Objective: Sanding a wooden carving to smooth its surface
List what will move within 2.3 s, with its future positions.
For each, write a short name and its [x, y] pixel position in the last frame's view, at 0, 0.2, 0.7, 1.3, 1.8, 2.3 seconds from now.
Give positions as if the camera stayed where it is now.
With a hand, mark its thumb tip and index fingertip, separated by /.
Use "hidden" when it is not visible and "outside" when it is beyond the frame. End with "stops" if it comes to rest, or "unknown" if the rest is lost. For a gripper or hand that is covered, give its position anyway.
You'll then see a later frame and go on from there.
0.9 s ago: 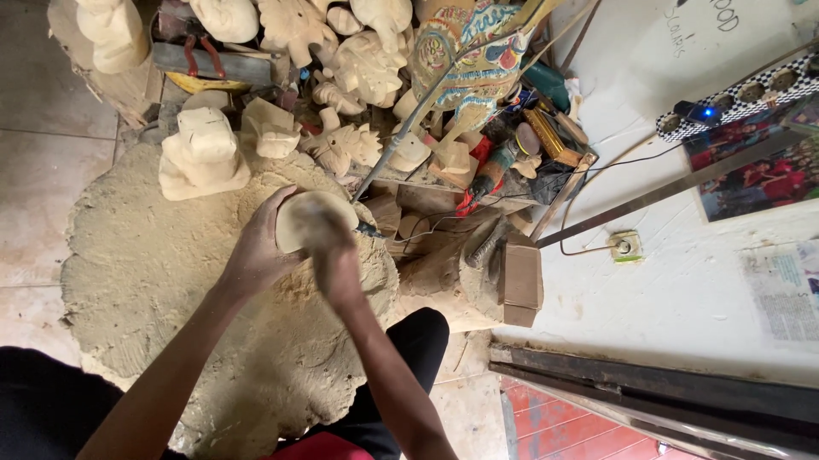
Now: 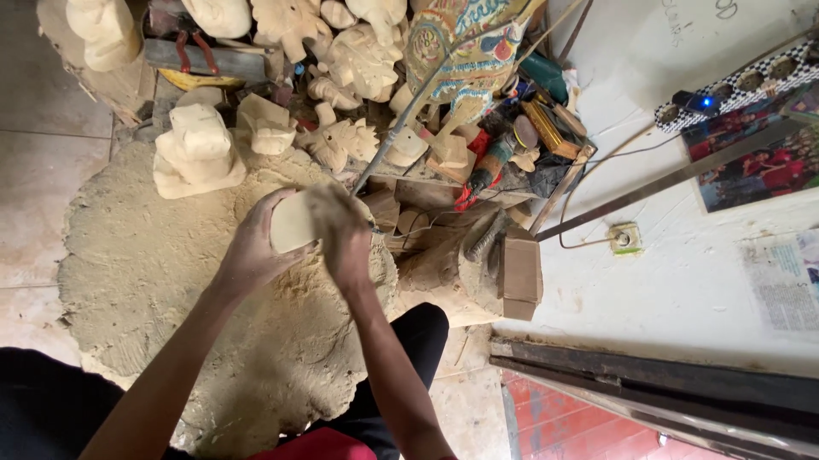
small piece of sandpaper: [329, 204] [309, 210] [295, 223] [318, 205] [295, 213] [304, 217]
right hand: [315, 207]/[305, 201] [304, 219]/[286, 221] [276, 230]/[266, 224] [290, 220]/[284, 213] [288, 221]/[282, 210] [295, 228]/[281, 218]

